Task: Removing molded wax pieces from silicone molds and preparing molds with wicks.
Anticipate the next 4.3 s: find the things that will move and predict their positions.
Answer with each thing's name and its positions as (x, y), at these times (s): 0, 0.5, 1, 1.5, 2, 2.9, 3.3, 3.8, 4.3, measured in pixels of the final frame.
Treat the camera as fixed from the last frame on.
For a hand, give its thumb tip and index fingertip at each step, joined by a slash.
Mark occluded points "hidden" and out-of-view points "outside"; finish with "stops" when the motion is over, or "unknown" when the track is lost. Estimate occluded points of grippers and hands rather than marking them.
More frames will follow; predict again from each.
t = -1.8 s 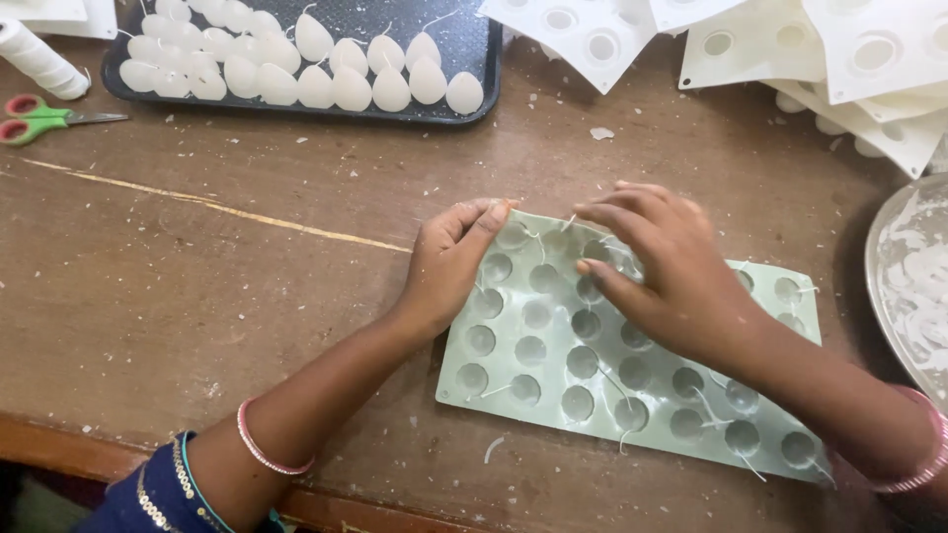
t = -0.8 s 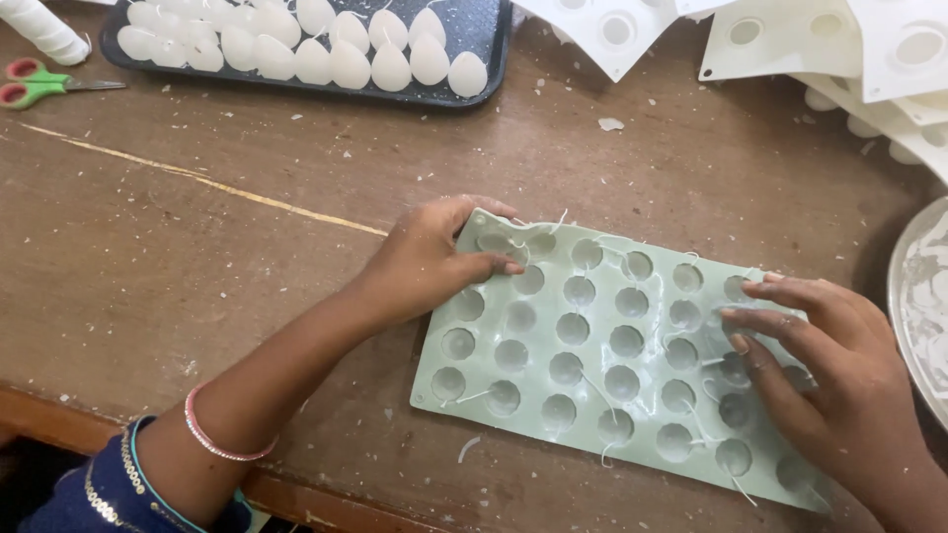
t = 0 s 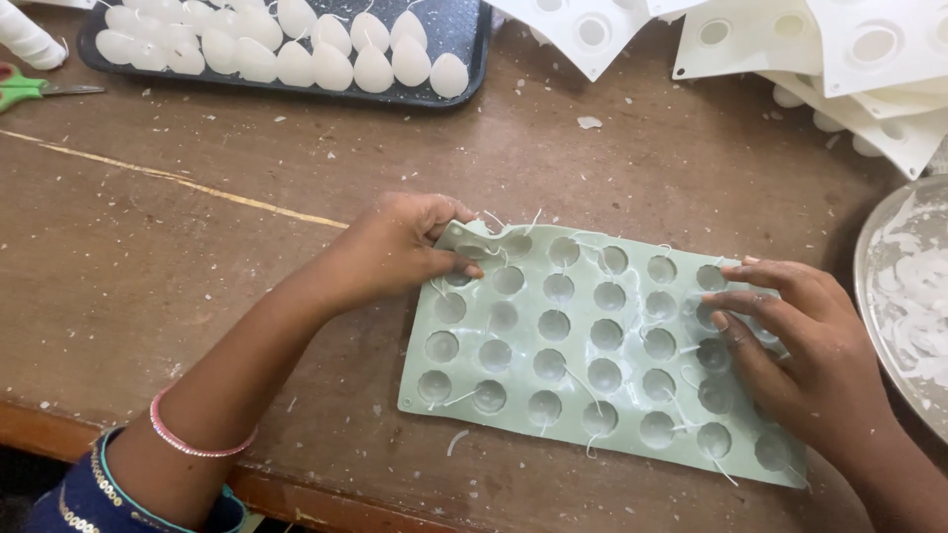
green silicone mold: (606, 343) (616, 349) (626, 348) (628, 343) (626, 338) (628, 341) stops
small white wax candle with wick: (470, 250) (480, 255) (501, 241) (505, 239) (502, 225) (513, 221) (516, 229) (528, 221) (549, 211)
left hand: (470, 272)/(481, 237) (487, 282)/(483, 253) (501, 226)/(479, 240) (494, 214)/(500, 232) (489, 198)/(500, 238) (499, 209)/(478, 246) stops
right hand: (720, 325)/(717, 306) (598, 320)/(591, 263) (512, 262)/(508, 233) (518, 257)/(512, 234) (518, 253)/(516, 213) (519, 241)/(513, 213) (518, 245)/(528, 208) (537, 231)/(533, 216) (564, 206)/(553, 211)

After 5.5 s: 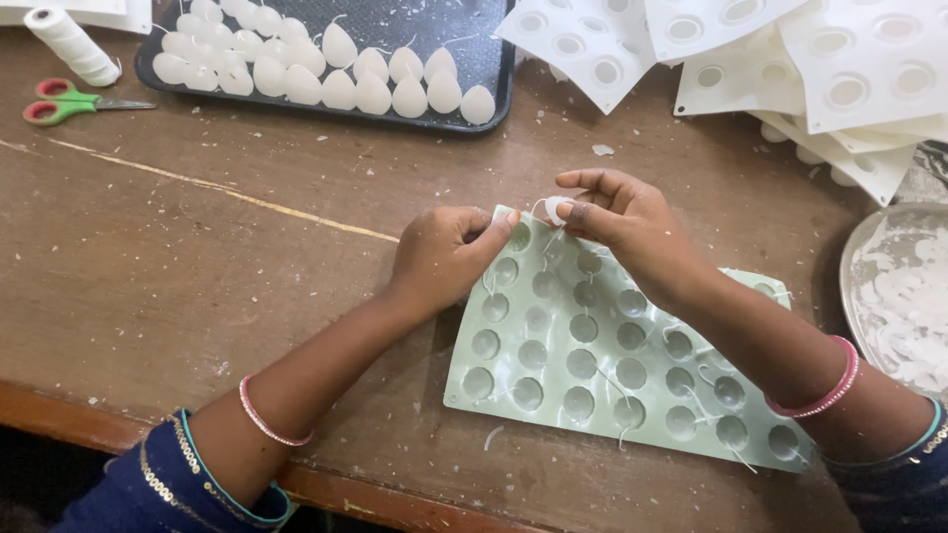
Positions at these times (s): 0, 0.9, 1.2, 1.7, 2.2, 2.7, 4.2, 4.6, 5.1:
small white wax candle with wick: (558, 210) (560, 248) (567, 252) (573, 241) (569, 236) (570, 237) (531, 264) (480, 209) (437, 177)
left hand: (511, 218)/(492, 247) (533, 265)/(538, 247) (535, 269)/(539, 255) (538, 268)/(547, 247) (542, 266)/(541, 253) (539, 267)/(540, 254) (531, 279)/(525, 243) (488, 226)/(476, 195) (445, 187)/(436, 167)
right hand: (567, 206)/(559, 190) (560, 243)/(543, 238) (574, 244)/(554, 239) (577, 237)/(558, 226) (573, 230)/(557, 222) (576, 232)/(560, 224) (632, 314)/(615, 279) (720, 358)/(700, 340) (701, 366)/(692, 350)

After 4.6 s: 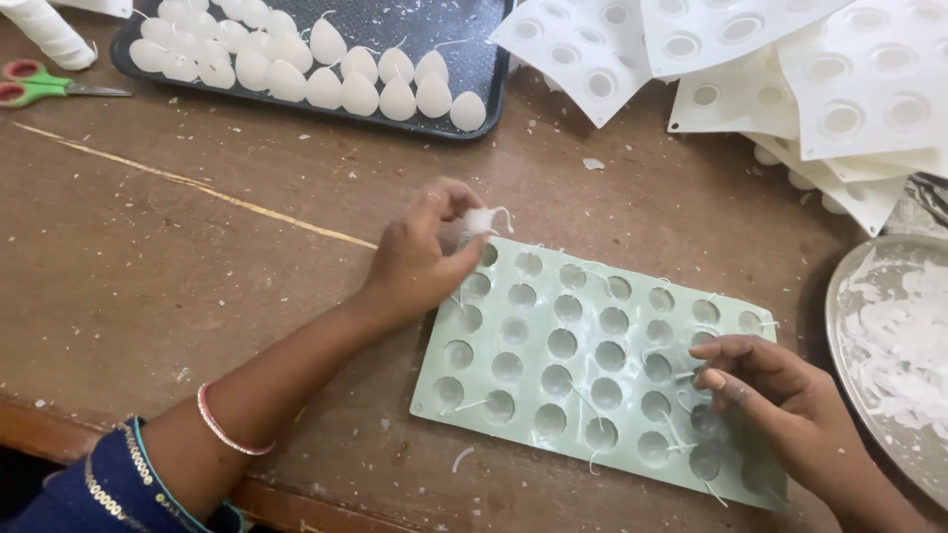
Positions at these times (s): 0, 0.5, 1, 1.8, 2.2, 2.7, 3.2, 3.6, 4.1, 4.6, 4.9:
small white wax candle with wick: (477, 222) (438, 189) (423, 192) hidden hidden (474, 90) stops
left hand: (484, 240)/(473, 207) (442, 198)/(435, 177) (430, 202)/(411, 183) (467, 93)/(440, 85) (457, 102)/(435, 78) (542, 254)/(520, 206) (516, 293)/(504, 245) (509, 300)/(520, 238) (520, 300)/(545, 257) (544, 308)/(568, 261) (529, 292)/(552, 236)
right hand: (716, 382)/(696, 362) (696, 390)/(687, 373) (690, 401)/(688, 346) (673, 396)/(665, 354) (673, 400)/(667, 352) (679, 401)/(678, 339) (684, 416)/(677, 368) (677, 419)/(670, 383) (642, 364)/(671, 281) (566, 309)/(561, 263) (568, 295)/(564, 260)

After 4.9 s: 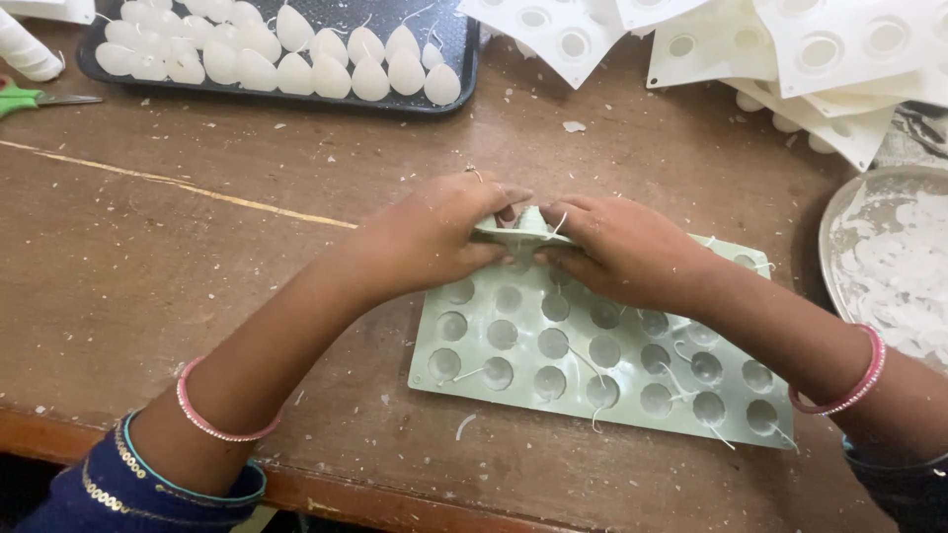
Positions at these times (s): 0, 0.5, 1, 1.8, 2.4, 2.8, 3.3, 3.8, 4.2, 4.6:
green silicone mold: (604, 326) (607, 330) (617, 339) (627, 345) (626, 347) (626, 344) (625, 339) (625, 336) stops
small white wax candle with wick: hidden hidden hidden (545, 266) (542, 264) (539, 262) (542, 249) (550, 250) stops
left hand: (508, 259)/(527, 199) (505, 258)/(525, 222) (492, 248)/(504, 245) (513, 274)/(532, 247) (510, 269)/(530, 245) (508, 271)/(520, 262) (512, 261)/(518, 239) (516, 259)/(527, 241) (523, 259)/(529, 231) (523, 255)/(531, 228)
right hand: (548, 260)/(543, 225) (563, 266)/(531, 234) (572, 272)/(547, 258) (568, 289)/(552, 287) (567, 288)/(578, 300) (563, 281)/(560, 291) (541, 285)/(555, 217) (542, 275)/(559, 227) (546, 272)/(569, 235) (553, 272)/(572, 236)

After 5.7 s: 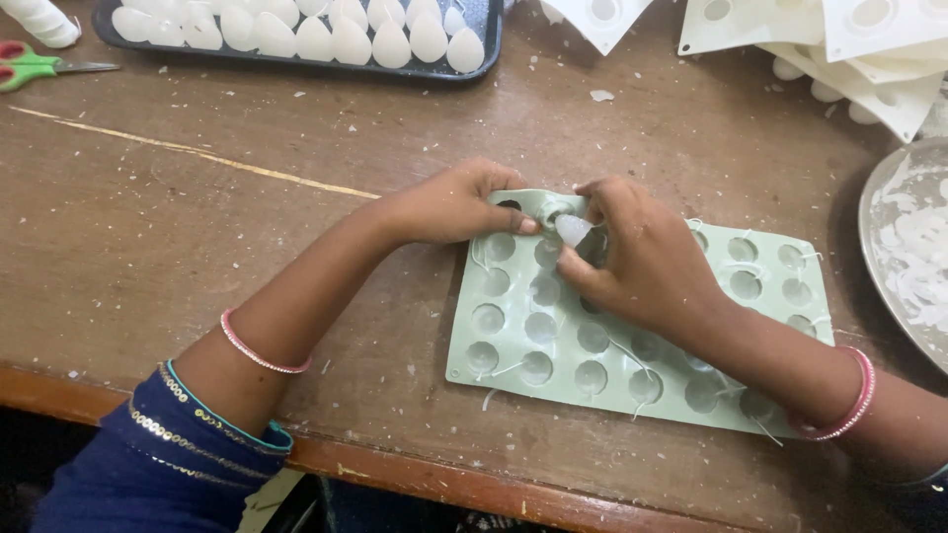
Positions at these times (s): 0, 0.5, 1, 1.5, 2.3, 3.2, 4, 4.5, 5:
small white wax candle with wick: (572, 230) (579, 224) (580, 229) (580, 234) (581, 248) hidden hidden hidden hidden
left hand: (532, 233)/(535, 218) (536, 231)/(532, 219) (536, 233)/(529, 218) (543, 217)/(527, 222) (537, 209)/(527, 216) (525, 244)/(524, 217) (521, 281)/(526, 208) stops
right hand: (566, 254)/(587, 195) (578, 251)/(598, 202) (588, 240)/(594, 229) (572, 243)/(585, 227) (568, 275)/(572, 243) (576, 252)/(561, 221) (570, 251)/(566, 216) (577, 242)/(580, 217) (594, 225)/(601, 212)

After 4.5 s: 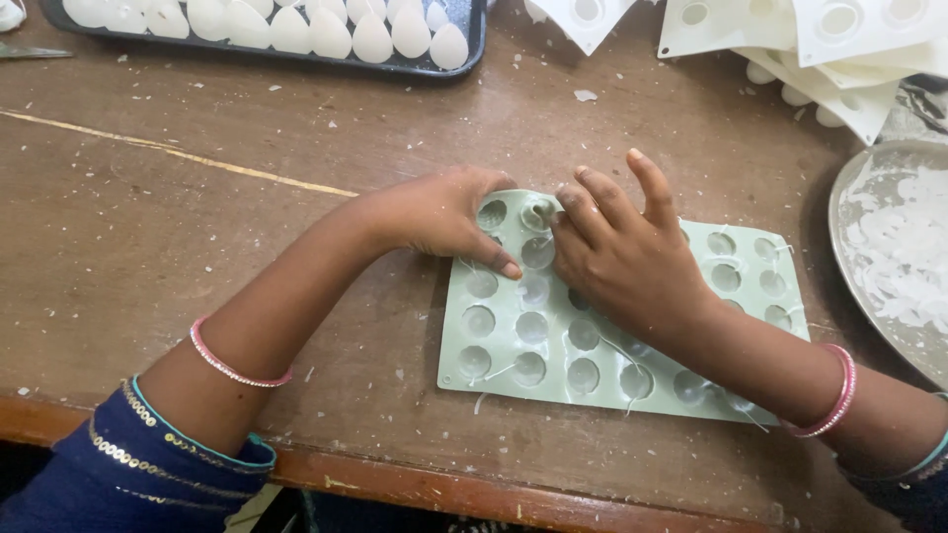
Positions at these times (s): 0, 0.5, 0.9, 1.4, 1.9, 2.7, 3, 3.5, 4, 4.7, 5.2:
green silicone mold: (628, 303) (630, 308) (630, 305) (631, 308) (631, 309) (629, 321) (624, 321) (625, 317) (619, 319) (603, 326) (604, 328)
small white wax candle with wick: hidden hidden hidden (590, 181) (654, 140) (488, 47) (442, 20) stops
left hand: (509, 280)/(513, 207) (509, 283)/(514, 204) (509, 282)/(514, 205) (510, 284)/(513, 207) (508, 287)/(511, 211) (515, 292)/(515, 233) (514, 296)/(507, 238) (509, 289)/(509, 226) (504, 287)/(499, 228) (503, 239)/(484, 242) (500, 240)/(474, 215)
right hand: (564, 243)/(567, 218) (582, 226)/(588, 213) (586, 206)/(595, 196) (603, 182)/(612, 172) (668, 128)/(684, 118) outside outside/(462, 3) (588, 110)/(573, 98) (719, 279)/(720, 230) (719, 288)/(713, 243) (722, 288)/(716, 245)

